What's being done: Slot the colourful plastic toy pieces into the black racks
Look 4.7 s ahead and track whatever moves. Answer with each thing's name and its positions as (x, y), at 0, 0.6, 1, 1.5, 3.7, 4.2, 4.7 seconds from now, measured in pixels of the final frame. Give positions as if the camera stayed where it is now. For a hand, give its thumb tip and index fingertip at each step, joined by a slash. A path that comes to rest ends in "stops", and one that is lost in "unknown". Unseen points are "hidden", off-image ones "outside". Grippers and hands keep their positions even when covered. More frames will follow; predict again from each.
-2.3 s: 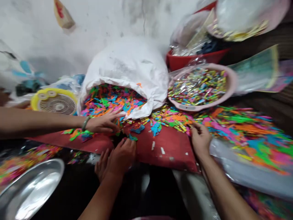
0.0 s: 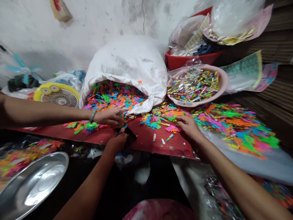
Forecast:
left hand: (128, 135)/(128, 130) (123, 137)/(124, 137) stops
right hand: (178, 122)/(174, 119) (174, 121)/(171, 119) (173, 122)/(171, 120) (172, 122)/(171, 120) (180, 124)/(176, 123) (179, 122)/(176, 120) (178, 122)/(175, 121)

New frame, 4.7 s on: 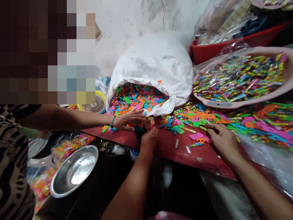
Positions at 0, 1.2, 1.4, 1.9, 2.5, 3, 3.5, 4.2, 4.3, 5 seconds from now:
black wire rack with toy pieces: (141, 133) (141, 133) (141, 133) (141, 133) (141, 133) (141, 133) (141, 133) (141, 133) (141, 133) (138, 125)
left hand: (148, 130)/(152, 123) (161, 133)/(164, 124) (162, 131)/(161, 122) (154, 129)/(155, 131) (154, 141)/(155, 145) (140, 156)/(142, 154) unknown
right hand: (209, 128)/(205, 126) (210, 129)/(204, 127) (210, 128)/(204, 127) (210, 128)/(203, 127) (209, 128)/(204, 126) (208, 128)/(205, 126) (206, 128)/(205, 126) (205, 128)/(202, 127) (205, 128)/(202, 127) (184, 125)/(183, 122)

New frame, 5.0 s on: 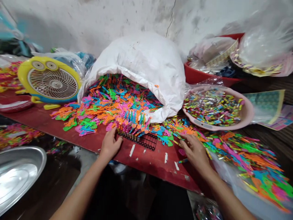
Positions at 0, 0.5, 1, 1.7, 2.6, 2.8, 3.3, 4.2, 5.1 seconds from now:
black wire rack with toy pieces: (136, 136) (135, 144) (141, 146) (193, 145) (194, 140) (194, 139) (201, 142) (194, 141) (190, 144)
pink and orange toy piece: (183, 152) (183, 152) (183, 152) hidden (202, 142) (199, 152) (199, 152) (167, 138) (164, 135)
left hand: (121, 135)/(118, 125) (125, 150)/(122, 143) (125, 152)/(122, 143) (159, 140)/(165, 130) (158, 139)/(161, 134) (159, 139)/(162, 134) (160, 139)/(161, 134) (160, 139)/(161, 135) (157, 140)/(160, 134)
right hand: (180, 140)/(177, 136) (151, 143)/(150, 145) (150, 144)/(148, 146) (183, 141)/(182, 144) (206, 133)/(204, 129) (204, 147)/(201, 145) (198, 153)/(193, 150) (163, 145)/(162, 143) (162, 145)/(162, 147)

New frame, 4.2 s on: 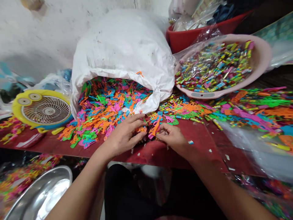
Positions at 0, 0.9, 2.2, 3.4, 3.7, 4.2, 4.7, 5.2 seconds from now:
black wire rack with toy pieces: (146, 136) (146, 136) (139, 141) (138, 143) (140, 141) (145, 138) (149, 135) (152, 135)
pink and orange toy piece: (155, 128) (154, 125) (148, 130) (145, 130) (144, 130) (146, 129) (143, 131) (147, 130)
left hand: (146, 132)/(149, 127) (145, 134)/(148, 126) (141, 134)/(147, 127) (138, 134)/(146, 128) (138, 134)/(145, 130) (147, 133)/(145, 129) (141, 142)/(145, 134) (144, 140)/(150, 124)
right hand: (157, 136)/(156, 133) (158, 135)/(158, 138) (146, 138)/(151, 138) (145, 140)/(150, 143) (144, 140)/(148, 144) (149, 140)/(146, 139) (197, 121)/(195, 122) (180, 123)/(181, 124)

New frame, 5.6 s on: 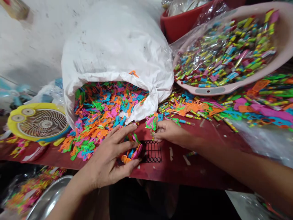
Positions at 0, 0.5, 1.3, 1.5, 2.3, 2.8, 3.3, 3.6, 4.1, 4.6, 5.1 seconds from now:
black wire rack with toy pieces: (146, 152) (144, 151) (142, 153) (141, 154) (139, 153) (141, 151) (144, 151) (145, 150) (146, 150) (144, 151) (142, 158)
pink and orange toy piece: (137, 152) (135, 152) (132, 153) (132, 153) (131, 154) (132, 154) (132, 154) (133, 153) (133, 153) hidden hidden
green and orange toy piece: (152, 124) (147, 125) (136, 138) (135, 139) (129, 141) (131, 141) (133, 139) (133, 139) (134, 139) hidden hidden
pink and green toy piece: (169, 132) (169, 132) (169, 132) (169, 132) (138, 126) (142, 128) (141, 131) (142, 132) (144, 133) (138, 138) (136, 145)
left hand: (136, 160)/(140, 149) (133, 160)/(139, 148) (129, 162)/(137, 147) (129, 162)/(137, 146) (129, 165)/(135, 149) (128, 163)/(135, 148) (127, 162)/(136, 147) (126, 161)/(135, 146) (126, 160)/(135, 146) (130, 160)/(134, 130) (131, 162)/(138, 136)
right hand: (153, 137)/(156, 135) (150, 137)/(150, 136) (140, 143)/(143, 142) (141, 143)/(143, 143) (145, 135)/(143, 133) (147, 131)/(147, 133) (139, 139)/(139, 139) (139, 140)/(137, 139) (141, 139)/(142, 140) (141, 140)/(138, 142) (141, 142)/(139, 141)

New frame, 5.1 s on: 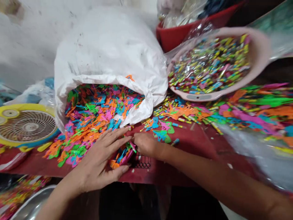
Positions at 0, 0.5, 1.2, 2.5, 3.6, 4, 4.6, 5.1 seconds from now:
black wire rack with toy pieces: (138, 160) (141, 153) (139, 151) (118, 165) (116, 166) (119, 165) (123, 163) (115, 175)
orange and green toy piece: hidden (183, 112) (167, 129) (137, 152) (136, 142) (137, 144) (139, 145) (140, 147)
left hand: (127, 164)/(134, 138) (138, 154)/(136, 131) (136, 153)/(138, 136) (129, 154)/(133, 143) (133, 157)/(134, 143) unknown
right hand: (137, 145)/(135, 143) (190, 119)/(190, 121) (162, 142)/(164, 139) (134, 159)/(139, 163) (136, 158)/(138, 154) unknown

